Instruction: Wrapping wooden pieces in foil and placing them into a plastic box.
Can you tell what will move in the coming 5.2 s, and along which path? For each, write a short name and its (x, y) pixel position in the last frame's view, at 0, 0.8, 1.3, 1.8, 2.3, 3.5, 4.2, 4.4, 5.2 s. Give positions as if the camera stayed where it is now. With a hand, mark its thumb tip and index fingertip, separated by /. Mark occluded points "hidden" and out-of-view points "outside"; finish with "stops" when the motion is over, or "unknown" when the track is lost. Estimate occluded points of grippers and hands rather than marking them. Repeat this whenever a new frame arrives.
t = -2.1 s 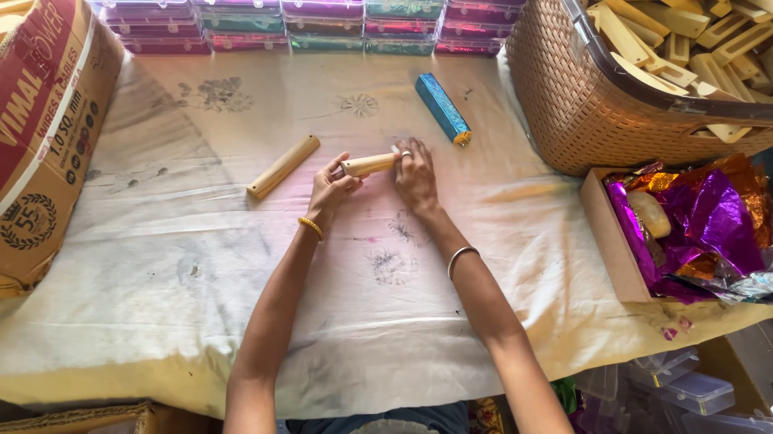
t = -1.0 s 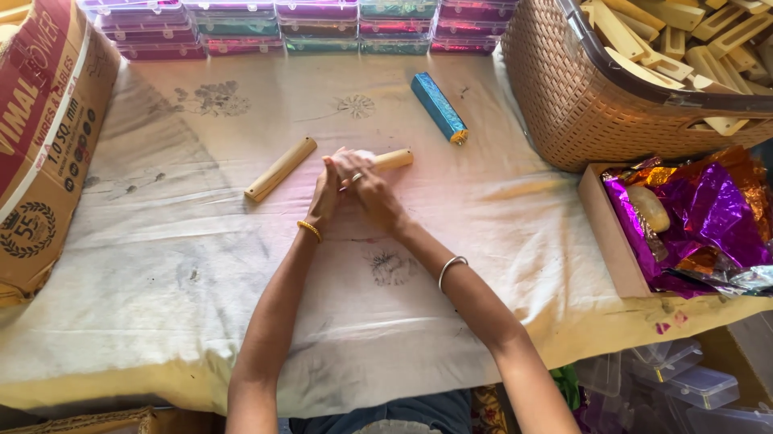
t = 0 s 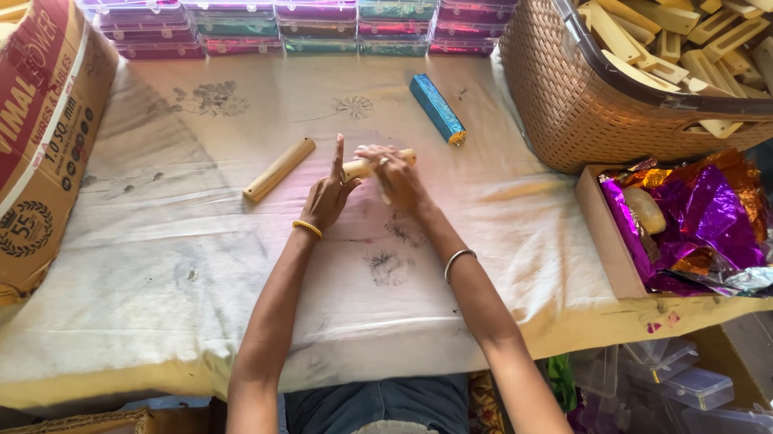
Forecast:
slotted wooden piece: (377, 164) (370, 161) (368, 158) (371, 159) (378, 159) (365, 167) (362, 171) (377, 170) (373, 171)
small white cloth: (383, 175) (384, 166) (372, 162) (404, 159) (356, 154) (383, 160) (385, 162) (350, 192) (365, 186)
left hand: (361, 180)/(335, 136) (345, 174)/(328, 136) (356, 174)/(346, 152) (352, 167)/(350, 156) (331, 159)/(344, 156) (356, 176)/(349, 146) (349, 170)/(344, 151) (338, 167)/(341, 143) (334, 167)/(347, 143)
right hand: (370, 164)/(357, 152) (367, 168)/(359, 156) (373, 161)/(370, 151) (408, 147)/(409, 142) (343, 188)/(337, 155) (386, 161)/(380, 147) (387, 158)/(387, 157) (344, 181)/(339, 165) (355, 178)/(349, 164)

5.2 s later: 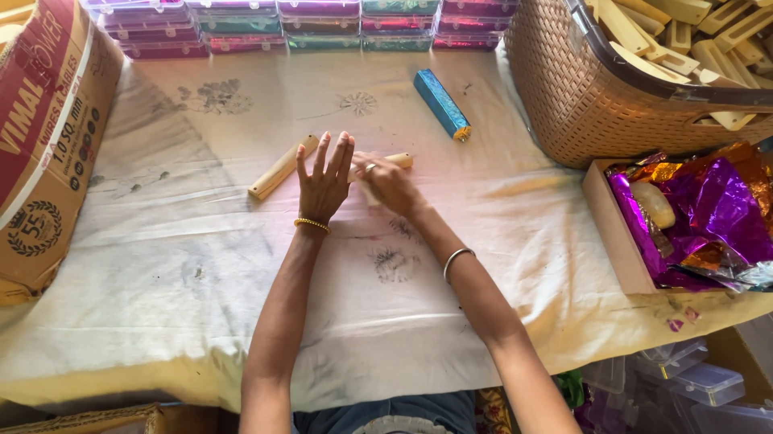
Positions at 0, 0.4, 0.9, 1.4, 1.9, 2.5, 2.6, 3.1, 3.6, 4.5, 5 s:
slotted wooden piece: (376, 166) (368, 173) (372, 160) (384, 159) (362, 136) (386, 159) (387, 157) (372, 136) (376, 135) (363, 122) (322, 150)
small white cloth: (367, 181) (380, 174) (403, 145) (413, 141) (418, 143) (399, 129) (406, 129) (366, 157) (366, 171) (365, 178) (383, 143)
left hand: (337, 162)/(349, 138) (355, 173)/(349, 166) (345, 169)/(346, 160) (365, 175)/(360, 168) (352, 161)/(350, 164) (379, 192)/(368, 188) (377, 187)/(375, 181) (372, 194)/(364, 172) (380, 192)/(370, 192) (354, 168)/(333, 139) (294, 140)/(293, 144)
right hand: (357, 173)/(351, 160) (382, 158)/(374, 152) (412, 135)/(406, 139) (428, 133)/(412, 141) (434, 133)/(412, 135) (408, 129)/(393, 130) (417, 131)/(407, 127) (373, 151)/(379, 132) (385, 145)/(375, 155) (371, 153)/(375, 151) (385, 148)/(390, 136)

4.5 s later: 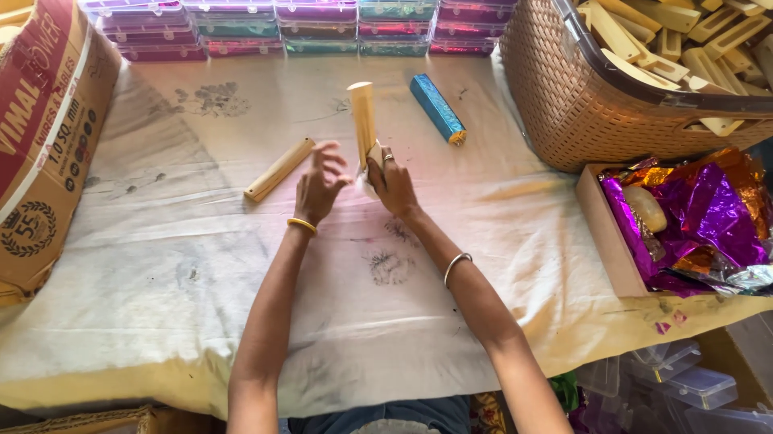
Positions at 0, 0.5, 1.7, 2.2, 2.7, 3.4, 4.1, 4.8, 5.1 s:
slotted wooden piece: (365, 128) (323, 155) (356, 169) (372, 170) (376, 173) (376, 174) (364, 183) (361, 127) (334, 162)
slotted wooden piece: (280, 169) (280, 169) (280, 169) (280, 169) (280, 169) (280, 169) (283, 172) (300, 153) (327, 169)
small white cloth: (366, 182) (384, 148) (396, 157) (402, 150) (348, 176) (435, 138) (494, 162) stops
left hand: (355, 173)/(335, 144) (296, 145)/(296, 149) (335, 157)/(335, 167) (366, 176)/(356, 164) (340, 169)/(325, 143) (348, 178)/(354, 161) (306, 173)/(274, 140) (302, 154)/(297, 142) (332, 169)/(324, 158)
right hand: (372, 157)/(376, 156) (386, 153)/(391, 142) (405, 146)/(396, 142) (410, 140)/(413, 142) (353, 176)/(344, 163) (446, 131)/(442, 154) (386, 183)/(388, 161) (376, 156)/(381, 154) (351, 179)/(357, 174)

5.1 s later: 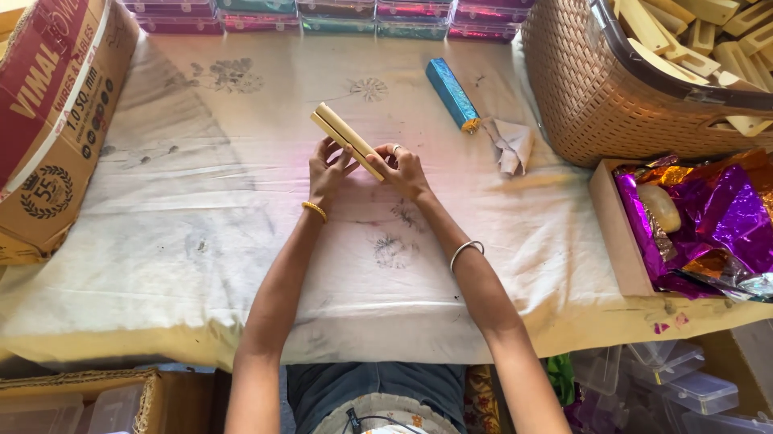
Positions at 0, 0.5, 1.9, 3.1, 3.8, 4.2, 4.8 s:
slotted wooden piece: (353, 139) (357, 142) (389, 142) (364, 141) stops
slotted wooden piece: (345, 145) (352, 148) (389, 151) (361, 154) stops
orange and silver foil sheet: (731, 175) (731, 175) (731, 175) outside outside (704, 223) (387, 143)
left hand: (349, 146)/(341, 135) (356, 146)/(346, 134) (364, 156)/(355, 140) (694, 262)/(725, 233) (697, 280)/(724, 241) (681, 215)/(678, 165) (351, 147)/(330, 115)
right hand: (368, 157)/(374, 153) (372, 168)/(377, 155) (433, 184)/(443, 150) outside outside (712, 191)/(715, 191) (400, 116)/(413, 99)

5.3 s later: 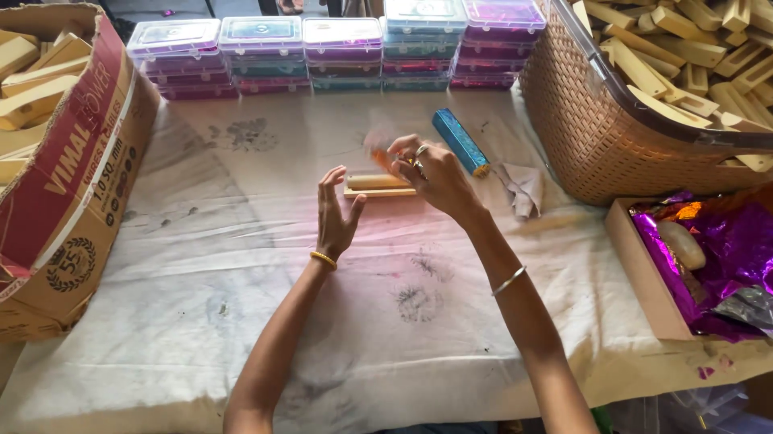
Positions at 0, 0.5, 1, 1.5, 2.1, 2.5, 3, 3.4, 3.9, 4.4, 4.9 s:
orange and silver foil sheet: (386, 152) (428, 196) (409, 200) (410, 208) (428, 194) (433, 231) (417, 235) (394, 229) (378, 235) (381, 234) (314, 217)
left hand: (366, 195)/(342, 168) (393, 230)/(378, 179) (411, 232)/(371, 181) (388, 224)/(382, 210) (393, 251)/(392, 251) (411, 251)/(417, 227) (410, 256)/(385, 244) (368, 236)/(352, 194) (328, 214)/(332, 187) (405, 258)/(379, 197) (348, 243)/(298, 189)
right hand: (393, 166)/(395, 155) (396, 167)/(398, 145) (378, 164)/(372, 154) (395, 154)/(392, 141) (450, 163)/(457, 145) (430, 172)/(436, 157) (410, 206)/(418, 187) (412, 206)/(396, 188) (375, 260)/(370, 225) (422, 162)/(425, 158) (405, 193)/(408, 176)

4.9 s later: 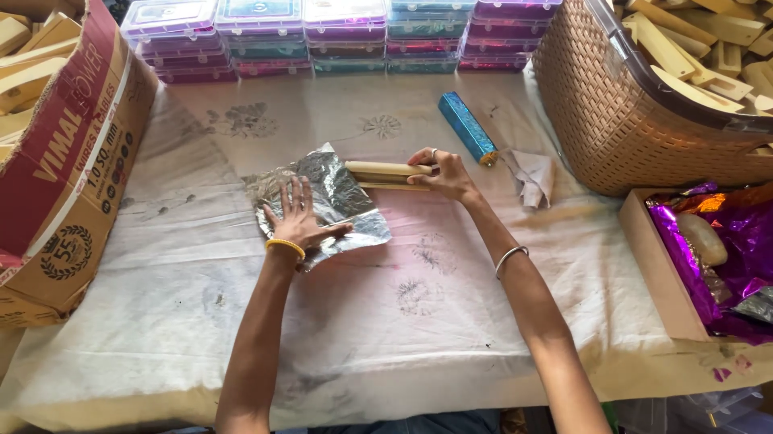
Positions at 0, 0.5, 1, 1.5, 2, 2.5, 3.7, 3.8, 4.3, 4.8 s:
slotted wooden piece: (388, 170) (384, 177) (384, 181) (422, 135) (401, 163) (390, 163) (381, 173) (380, 170) (382, 171) (394, 170)
slotted wooden piece: (389, 184) (383, 187) (384, 188) (422, 143) (401, 169) (390, 169) (381, 179) (380, 177) (381, 178) (394, 175)
orange and silver foil sheet: (318, 205) (313, 204) (315, 203) (384, 213) (397, 218) (396, 217) (394, 219) (394, 220) (395, 221) (404, 222)
left hand: (352, 231)/(301, 177) (345, 230)/(299, 176) (344, 224)/(307, 173) (403, 240)/(396, 184) (416, 243)/(416, 215) (389, 204)/(380, 179) (423, 255)/(429, 236) (428, 264)/(436, 239) (434, 260)/(436, 237) (393, 182)/(383, 146)
right hand: (408, 179)/(411, 161) (409, 195)/(414, 171) (408, 195)/(403, 167) (443, 160)/(445, 130) (423, 186)/(418, 160) (410, 173)/(420, 154) (405, 196)/(408, 171) (400, 195)/(408, 167) (408, 189)/(406, 168) (407, 189)/(410, 169)

